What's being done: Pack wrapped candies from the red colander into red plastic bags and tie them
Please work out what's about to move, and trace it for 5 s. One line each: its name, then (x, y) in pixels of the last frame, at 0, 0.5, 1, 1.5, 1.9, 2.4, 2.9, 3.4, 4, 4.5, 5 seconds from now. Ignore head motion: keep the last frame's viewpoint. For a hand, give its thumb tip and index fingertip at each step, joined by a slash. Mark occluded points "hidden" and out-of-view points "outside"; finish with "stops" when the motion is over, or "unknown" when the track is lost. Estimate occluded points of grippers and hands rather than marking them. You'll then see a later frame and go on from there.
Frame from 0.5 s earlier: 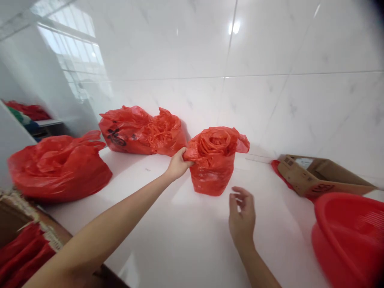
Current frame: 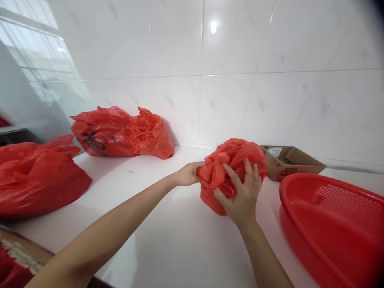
round red plastic bag stuffed with bags: (231, 172) (231, 167) (233, 166) (229, 165) (235, 165) (234, 162) (224, 148) stops
ruffled red plastic bag stuffed with bags: (151, 134) (152, 135) (179, 138) (182, 137) (177, 141) stops
empty red plastic bag: hidden hidden hidden hidden (266, 165) (327, 151) (327, 231) (295, 236) (263, 284) (243, 266) (201, 242)
left hand: (207, 182)/(212, 174) (158, 151)/(151, 140) (183, 151)/(184, 149) (196, 159)/(192, 142) (227, 182)/(222, 164) (230, 165)/(224, 157) (218, 149)/(214, 136) (296, 276)/(255, 207) (225, 222)/(213, 217) (225, 234)/(211, 227) (159, 205)/(149, 204)
right hand: (216, 183)/(228, 166) (218, 183)/(225, 175) (218, 184)/(227, 175) (230, 179)/(231, 171) (280, 160)/(274, 157) outside (376, 202)/(364, 200) (280, 205)/(280, 187) (306, 213)/(298, 200) (230, 270)/(217, 257) (264, 261)/(245, 236)

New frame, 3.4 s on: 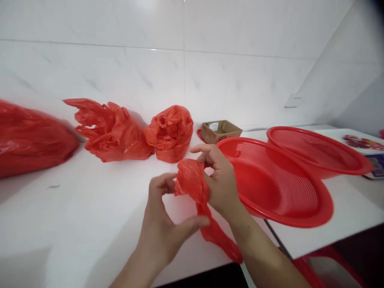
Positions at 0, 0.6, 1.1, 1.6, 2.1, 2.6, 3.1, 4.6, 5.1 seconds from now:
empty red plastic bag: (195, 186) (182, 228) (166, 224) (139, 224) (163, 204) (157, 209) (170, 205) (154, 199) (154, 199)
left hand: (206, 211)/(178, 175) (155, 198)/(149, 197) (150, 208)/(143, 207) (77, 212)/(63, 216) (162, 217)/(165, 213) (121, 194)/(128, 182) (135, 226)/(152, 206) unknown
right hand: (194, 167)/(191, 153) (215, 166)/(210, 159) (162, 232)/(154, 228) (201, 211)/(189, 200) (173, 210)/(174, 210) (194, 238)/(193, 240) (192, 208)/(181, 184) outside/(93, 278) outside/(92, 277)

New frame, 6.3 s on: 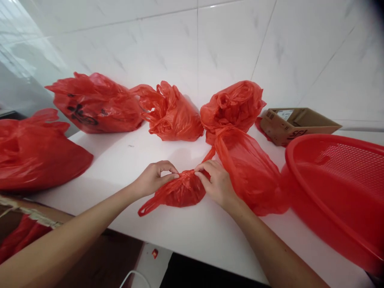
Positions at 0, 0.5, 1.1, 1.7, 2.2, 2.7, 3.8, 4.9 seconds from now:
small red plastic bag of candies: (181, 189) (196, 170) (207, 175) (216, 178) (214, 169) (203, 172) (202, 180) (204, 181)
left hand: (179, 175)/(178, 178) (182, 171)/(184, 153) (186, 158)/(185, 159) (178, 154)/(177, 158) (191, 155)/(190, 156) (190, 156)/(193, 152) (192, 201)/(181, 202) (189, 212)/(195, 196)
right hand: (199, 173)/(196, 175) (231, 156)/(231, 155) (235, 156)/(232, 156) (244, 152)/(248, 152) (248, 150)/(250, 151) (220, 166)/(217, 163) (217, 183)/(215, 162) (213, 198)/(207, 186)

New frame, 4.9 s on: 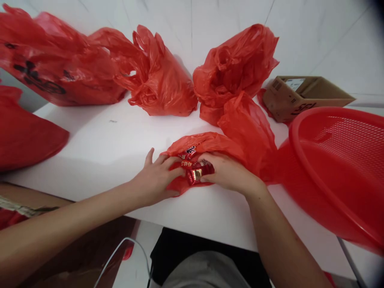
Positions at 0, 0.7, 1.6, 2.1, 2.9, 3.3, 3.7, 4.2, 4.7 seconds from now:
small red plastic bag of candies: (195, 160) (198, 158) (200, 160) (199, 162) (197, 163) (198, 166) (198, 166) (195, 162) (191, 170)
red and gold wrapped candy: (196, 175) (214, 153) (221, 171) stops
dark red candy with white lettering: hidden hidden (211, 154) (213, 151) (209, 146) (206, 147) (209, 148) (216, 146) (203, 165)
left hand: (177, 191)/(184, 175) (181, 164)/(174, 171) (193, 160)/(192, 152) (187, 165)/(190, 157) (193, 157)/(188, 153) (203, 146)/(198, 152) (203, 153)/(203, 151) (180, 190)/(185, 180) (161, 191)/(177, 185)
right hand: (203, 177)/(197, 165) (223, 144)/(214, 147) (214, 153)/(210, 153) (218, 154)/(214, 150) (217, 140)/(218, 152) (209, 150)/(205, 145) (211, 150)/(209, 146) (215, 148)/(207, 141) (205, 151)/(199, 144)

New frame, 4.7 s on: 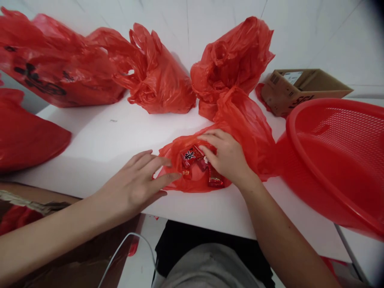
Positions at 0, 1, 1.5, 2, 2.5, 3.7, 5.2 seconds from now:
small red plastic bag of candies: (192, 164) (185, 167) (197, 177) (176, 175) hidden hidden (193, 150)
dark red candy with white lettering: (203, 158) (212, 163) (212, 163) hidden hidden hidden hidden
left hand: (164, 184)/(179, 178) (139, 167)/(145, 164) (147, 192)/(161, 188) (71, 171)/(93, 174) unknown
right hand: (205, 145)/(198, 138) (226, 165)/(219, 157) (244, 165)/(226, 166) (262, 147)/(256, 154) unknown

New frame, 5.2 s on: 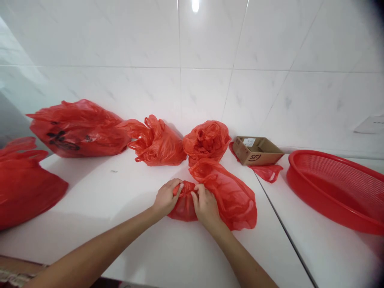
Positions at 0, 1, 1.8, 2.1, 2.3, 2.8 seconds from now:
small red plastic bag of candies: (185, 203) (203, 206) (203, 207) (200, 215) (201, 226) (209, 225)
left hand: (182, 183)/(183, 188) (195, 187)/(195, 193) (167, 197)/(163, 213) (160, 201)/(164, 217) (171, 206)/(165, 202) (204, 208)/(205, 208)
right hand: (195, 193)/(194, 192) (208, 196)/(208, 191) (222, 188)/(232, 201) (221, 188)/(229, 202) (218, 188)/(227, 202) (227, 186)/(229, 193)

